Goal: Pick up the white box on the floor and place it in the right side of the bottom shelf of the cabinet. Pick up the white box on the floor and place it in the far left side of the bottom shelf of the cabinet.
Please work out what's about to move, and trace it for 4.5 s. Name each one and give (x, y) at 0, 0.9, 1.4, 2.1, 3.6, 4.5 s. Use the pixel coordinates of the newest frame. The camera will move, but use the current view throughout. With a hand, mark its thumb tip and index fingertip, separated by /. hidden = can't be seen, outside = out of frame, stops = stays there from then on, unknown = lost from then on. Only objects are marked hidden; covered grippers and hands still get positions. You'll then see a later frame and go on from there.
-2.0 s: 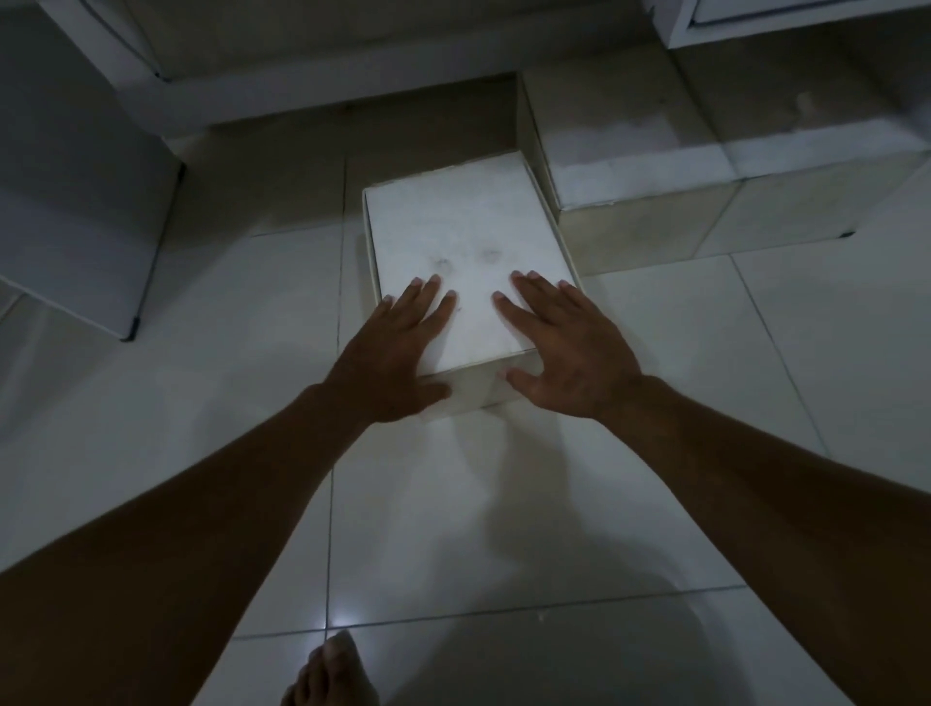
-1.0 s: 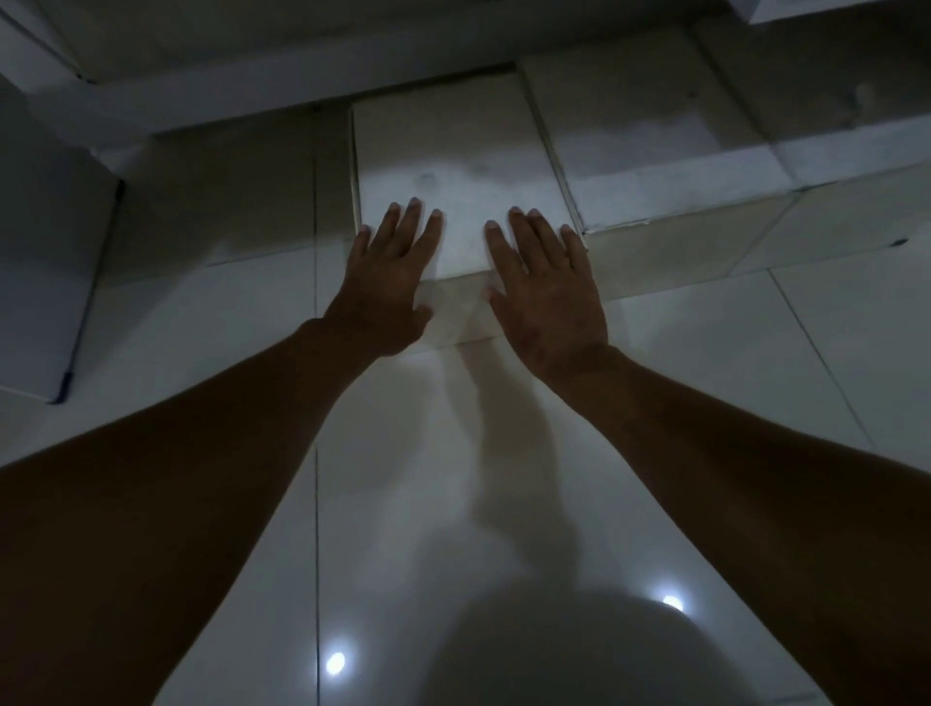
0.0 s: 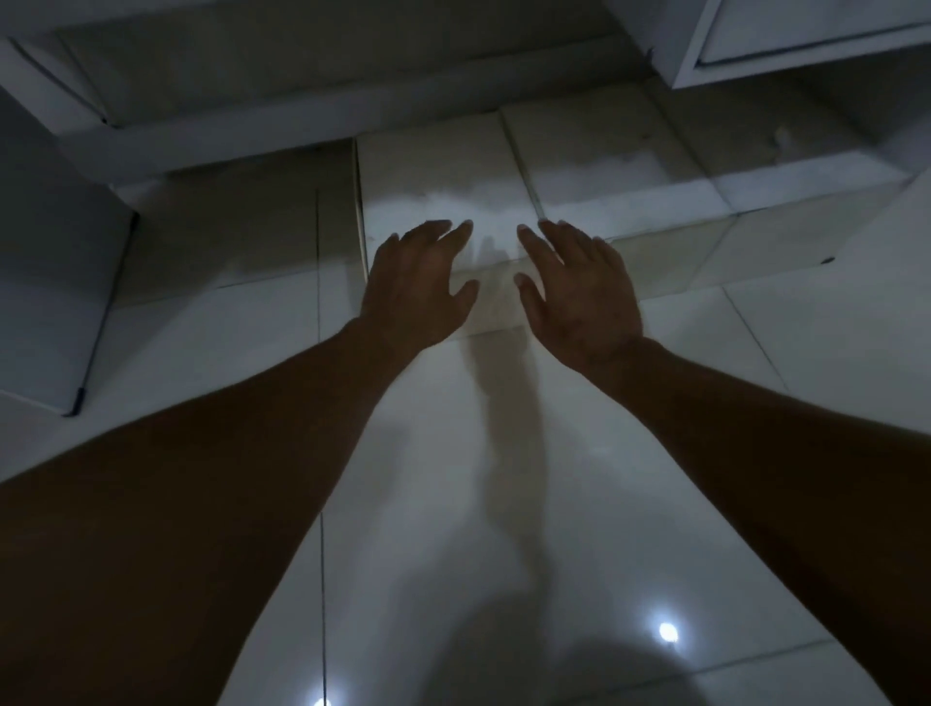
white box: hidden outside outside outside outside (911, 12)
left hand: (475, 285)/(459, 219) outside unknown

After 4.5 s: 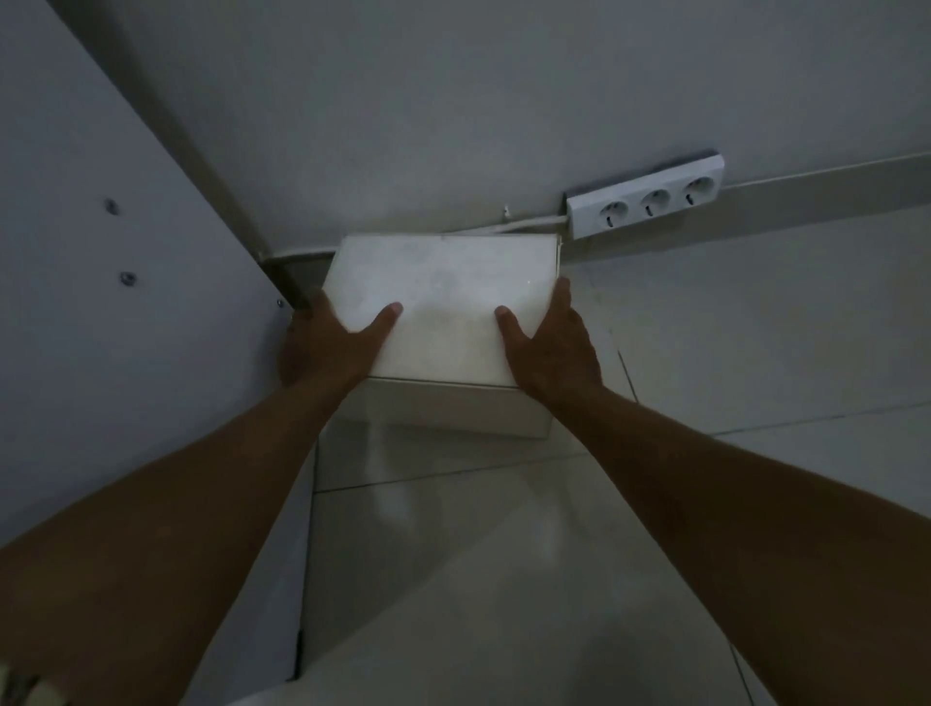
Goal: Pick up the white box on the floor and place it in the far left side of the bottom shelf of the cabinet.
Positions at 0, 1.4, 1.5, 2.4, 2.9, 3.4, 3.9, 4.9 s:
white box: (441, 317) hidden hidden hidden hidden hidden hidden outside
left hand: (397, 305)/(324, 296) outside/(386, 491) outside/(329, 571) unknown
right hand: (500, 307)/(565, 272) outside outside unknown

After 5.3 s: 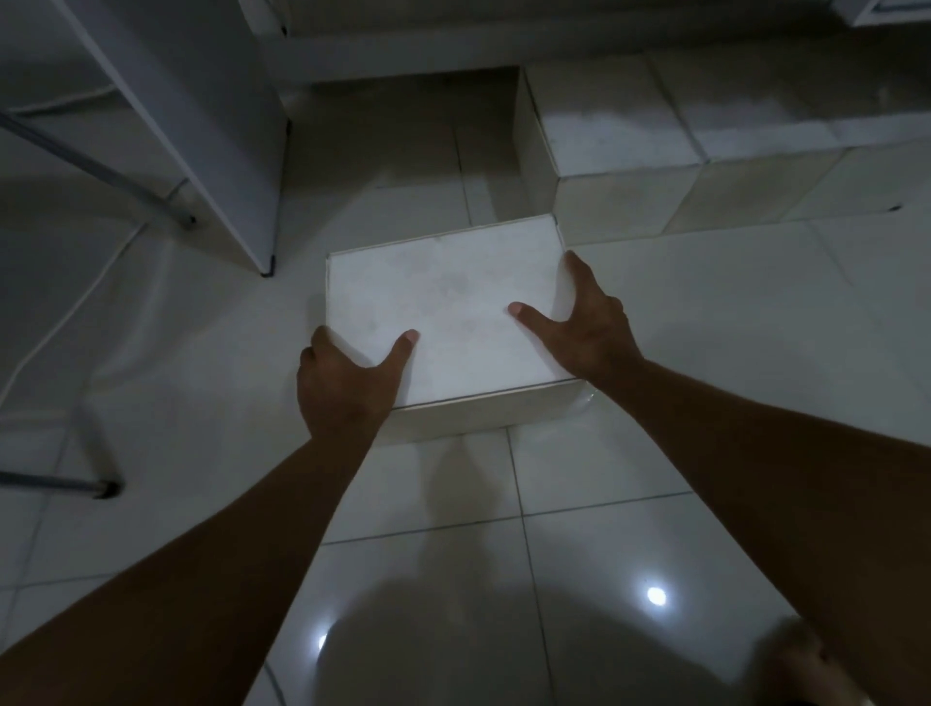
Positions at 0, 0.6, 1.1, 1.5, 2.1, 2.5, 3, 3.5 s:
white box: (454, 320) (463, 318) (482, 268) (497, 273) (491, 246) (485, 193) (483, 152) (485, 131)
left hand: (413, 328)/(324, 327) (453, 403)/(433, 318) (412, 299)/(411, 258) (445, 271)/(422, 237) (489, 345)/(492, 269) (492, 281)/(479, 211) (489, 227)/(470, 164) (489, 204)/(470, 143)
right hand: (514, 301)/(575, 255) (491, 270)/(519, 223) (541, 281)/(580, 245) (546, 313)/(594, 280) (539, 334)/(546, 280) (524, 267)/(529, 217) (522, 218)/(572, 147) (528, 195)/(567, 145)

